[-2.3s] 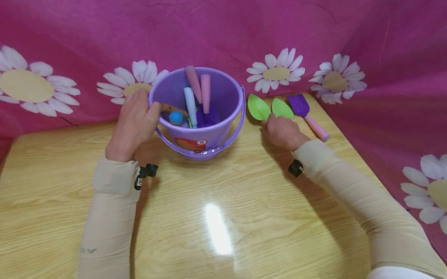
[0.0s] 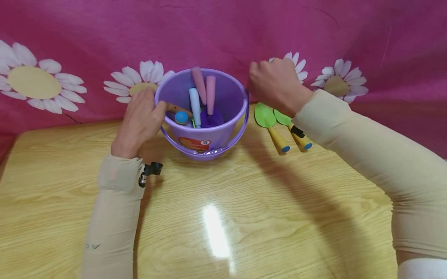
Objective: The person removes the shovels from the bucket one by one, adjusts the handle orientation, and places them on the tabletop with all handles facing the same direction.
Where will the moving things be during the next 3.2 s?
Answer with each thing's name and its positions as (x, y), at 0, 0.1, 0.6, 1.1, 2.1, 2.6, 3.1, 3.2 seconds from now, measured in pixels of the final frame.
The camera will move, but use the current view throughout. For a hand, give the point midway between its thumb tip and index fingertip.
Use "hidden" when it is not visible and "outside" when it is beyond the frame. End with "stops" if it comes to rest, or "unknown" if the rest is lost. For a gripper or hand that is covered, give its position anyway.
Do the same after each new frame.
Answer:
purple square shovel with pink handle: (210, 106) (210, 106) (210, 106) (210, 106) (212, 116) (212, 115) (214, 110) (216, 108)
right hand: (260, 83) (252, 79) (220, 80) (204, 88) (214, 113) (215, 114) (217, 110) (218, 108)

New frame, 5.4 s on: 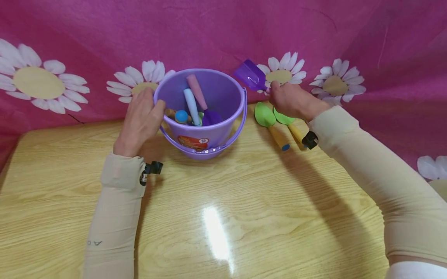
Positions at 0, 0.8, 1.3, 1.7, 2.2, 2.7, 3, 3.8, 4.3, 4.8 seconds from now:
purple square shovel with pink handle: hidden (251, 111) (249, 120) (248, 121) (249, 122) (251, 130) stops

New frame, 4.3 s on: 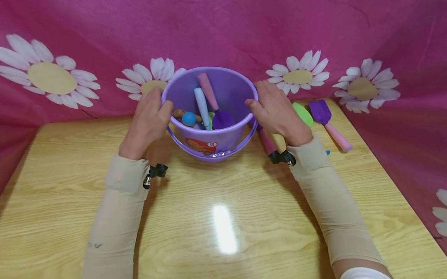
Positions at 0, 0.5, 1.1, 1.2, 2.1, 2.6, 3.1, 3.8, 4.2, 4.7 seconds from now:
green shovel with yellow handle: (197, 119) (197, 119) (197, 119) (197, 119) (206, 119) (212, 119) (211, 119) (212, 118) (194, 120) hidden
left hand: (173, 104) (173, 103) (171, 91) (176, 94) (217, 108) (211, 122) (203, 116) (204, 115) (195, 112) unknown

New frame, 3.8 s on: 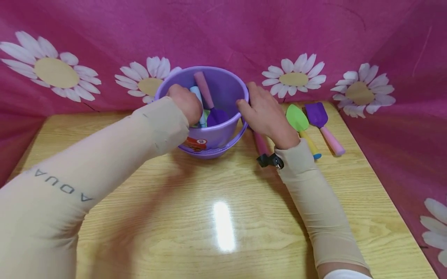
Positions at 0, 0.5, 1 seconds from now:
green shovel with yellow handle: (205, 117) (186, 118) hidden
left hand: (197, 113) (188, 110) unknown

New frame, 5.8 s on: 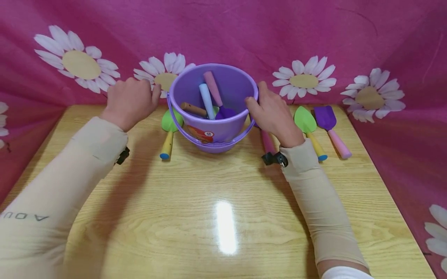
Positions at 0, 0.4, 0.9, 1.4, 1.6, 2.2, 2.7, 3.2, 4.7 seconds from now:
purple pointed shovel with pink handle: (219, 105) (219, 105) (219, 105) (219, 105) (219, 105) (220, 106) (220, 109) (216, 113) (187, 82)
left hand: (156, 97) (169, 80) (201, 82) (216, 88) (222, 89) (223, 98) (221, 102) (215, 112) (186, 85)

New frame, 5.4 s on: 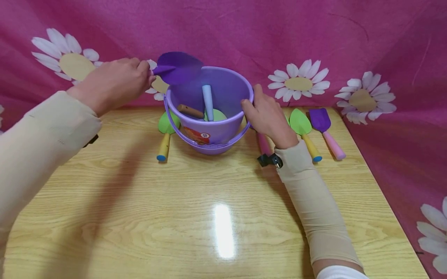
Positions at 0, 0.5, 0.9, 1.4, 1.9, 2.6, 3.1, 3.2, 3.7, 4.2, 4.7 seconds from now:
purple pointed shovel with pink handle: (156, 71) (134, 81) (123, 98) (123, 114) (126, 125) (136, 127) (142, 126) (142, 126) (144, 127) (144, 128) (144, 133)
left hand: (152, 80) (133, 94) (124, 111) (124, 124) (129, 136) (140, 135) (145, 134) (146, 135) (148, 139) (150, 138) (144, 128)

